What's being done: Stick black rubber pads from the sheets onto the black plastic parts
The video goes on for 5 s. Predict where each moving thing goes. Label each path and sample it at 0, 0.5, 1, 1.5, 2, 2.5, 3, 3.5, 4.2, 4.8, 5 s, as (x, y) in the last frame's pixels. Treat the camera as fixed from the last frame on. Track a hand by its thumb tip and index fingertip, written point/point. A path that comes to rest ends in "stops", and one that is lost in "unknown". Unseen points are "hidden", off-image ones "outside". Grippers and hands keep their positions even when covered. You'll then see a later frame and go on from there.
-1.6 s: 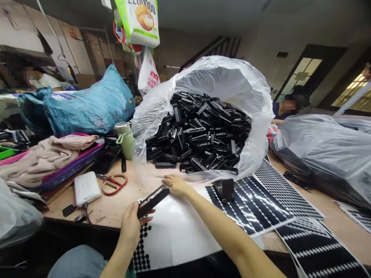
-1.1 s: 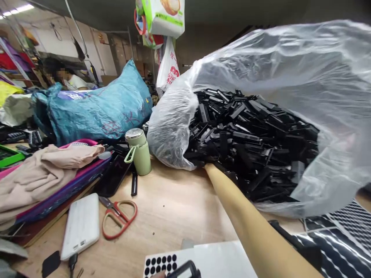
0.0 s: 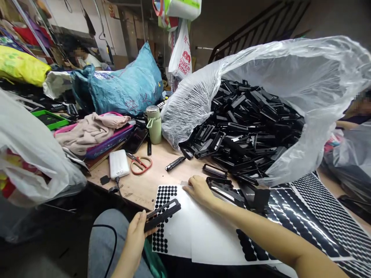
black plastic part: (162, 215) (170, 200) (176, 208) (198, 207) stops
sheet of oblong black pads: (261, 228) (246, 211) (251, 211) (247, 215) stops
sheet of round black pads: (172, 222) (173, 182) (170, 185) stops
left hand: (150, 209)/(153, 213) (159, 195)/(160, 198) (169, 197)/(168, 196) (194, 207)/(191, 198) (198, 214)/(195, 200) stops
right hand: (184, 187)/(188, 186) (185, 166)/(191, 167) (192, 225)/(196, 196) (228, 211)/(229, 211) (232, 215)/(231, 217) (231, 214)/(230, 216) (217, 208)/(218, 214) (216, 207)/(216, 212) stops

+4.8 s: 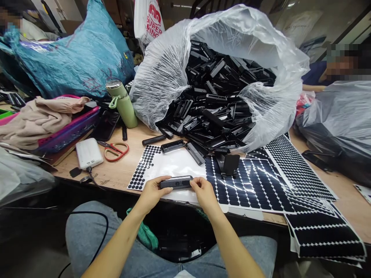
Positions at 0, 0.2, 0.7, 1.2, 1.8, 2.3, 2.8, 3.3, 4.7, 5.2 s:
black plastic part: (176, 183) (176, 183) (161, 188) (140, 195) (136, 198) (141, 205) hidden hidden hidden hidden
black plastic part: (195, 154) (195, 154) (195, 154) (195, 154) (195, 154) (195, 154) (192, 153) (157, 192) (172, 187) (176, 187)
left hand: (173, 188)/(172, 176) (173, 188)/(172, 177) (159, 194)/(157, 182) (137, 200)/(136, 188) (137, 201)/(136, 189) (142, 210)/(143, 195) (168, 204)/(169, 187) (156, 193)/(153, 183) (169, 193)/(166, 181) (174, 191)/(172, 179)
right hand: (192, 181)/(191, 184) (191, 180)/(191, 183) (175, 167)/(175, 168) (153, 166)/(153, 165) (147, 190)/(146, 194) (156, 189)/(162, 183) (195, 164)/(199, 160) (148, 167)/(148, 167) (201, 186)/(205, 185) (205, 188)/(204, 191)

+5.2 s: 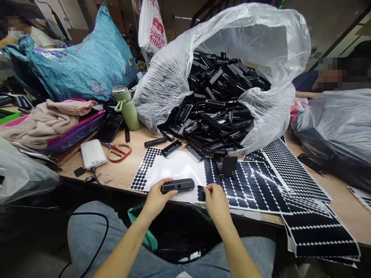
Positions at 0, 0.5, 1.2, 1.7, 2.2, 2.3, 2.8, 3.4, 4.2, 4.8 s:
black plastic part: (177, 186) (174, 187) (173, 186) (172, 186) (168, 216) (184, 228) hidden hidden hidden hidden
black plastic part: (171, 148) (171, 148) (171, 148) (171, 148) (171, 148) (171, 148) (154, 140) (146, 179) (176, 185) (186, 182)
left hand: (176, 190)/(173, 179) (174, 192)/(175, 180) (175, 191)/(174, 180) (174, 191)/(173, 180) (178, 227)/(181, 213) (178, 233)/(183, 215) (151, 145)/(152, 146) (137, 176)/(139, 173) (175, 180)/(175, 176) (183, 179)/(183, 176)
right hand: (205, 187)/(204, 190) (176, 186)/(176, 190) (177, 186)/(175, 190) (177, 185)/(176, 185) (158, 195)/(158, 176) (181, 186)/(180, 177) (165, 169)/(163, 169) (159, 166)/(158, 169) (187, 181)/(187, 182) (206, 192)/(209, 189)

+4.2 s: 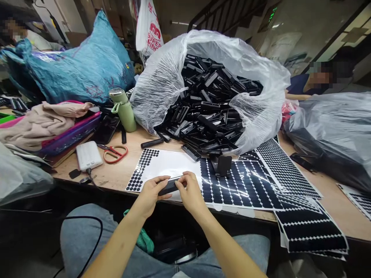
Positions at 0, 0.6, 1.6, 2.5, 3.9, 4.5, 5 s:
black plastic part: (171, 185) (182, 183) (182, 186) (187, 193) hidden hidden hidden
green woven sack: (168, 238) (168, 238) (168, 238) (168, 238) (169, 231) (171, 226) (170, 226)
left hand: (170, 180)/(170, 177) (178, 179)/(178, 177) (178, 181)/(179, 178) (184, 187)/(185, 184) (159, 228)/(167, 215) (167, 223)/(171, 204) (181, 257)/(181, 256)
right hand: (181, 181)/(182, 182) (201, 192)/(204, 189) (204, 185)/(204, 190) (206, 189)/(208, 195) (205, 252)/(207, 231) (186, 225)/(185, 205) (209, 226)/(209, 219)

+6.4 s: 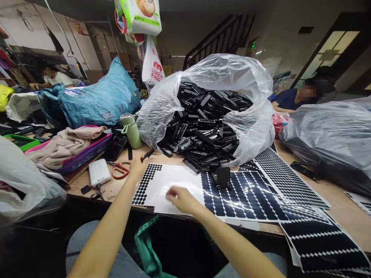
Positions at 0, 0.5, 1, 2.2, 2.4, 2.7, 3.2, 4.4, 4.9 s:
black plastic part: (146, 155) (133, 192) (182, 193) (190, 196) (190, 192) (192, 196) (193, 195) (194, 198) (193, 198)
left hand: (148, 159)/(147, 159) (125, 189)/(127, 183) (180, 183)/(180, 181) (186, 190)/(186, 188) (185, 188)/(186, 184) (189, 189)/(189, 188) stops
right hand: (167, 197)/(167, 198) (161, 169)/(160, 170) outside (199, 193)/(201, 193) (203, 203)/(207, 202) (202, 207)/(205, 205) (203, 209)/(206, 205) (207, 192)/(209, 197) (207, 193)/(208, 198)

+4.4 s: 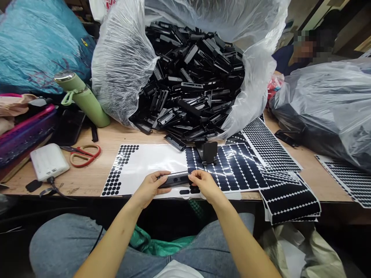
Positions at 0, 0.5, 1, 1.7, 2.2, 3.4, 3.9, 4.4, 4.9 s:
black plastic part: (175, 180) (175, 180) (175, 180) (172, 209) hidden hidden hidden hidden hidden
black plastic part: (175, 142) (175, 142) (175, 142) (175, 143) (136, 178) (178, 178) (177, 176) stops
left hand: (168, 177)/(170, 173) (168, 177)/(171, 173) (169, 177)/(171, 173) (170, 206)/(175, 200) (126, 179)/(125, 170) (181, 180)/(178, 174) (176, 179)/(174, 173) stops
right hand: (189, 175)/(192, 179) (189, 175)/(191, 179) (190, 175)/(190, 179) (184, 155)/(185, 150) (140, 159)/(141, 158) (190, 177)/(188, 181) (188, 190)/(191, 190) (189, 194)/(189, 190) (189, 194)/(185, 196)

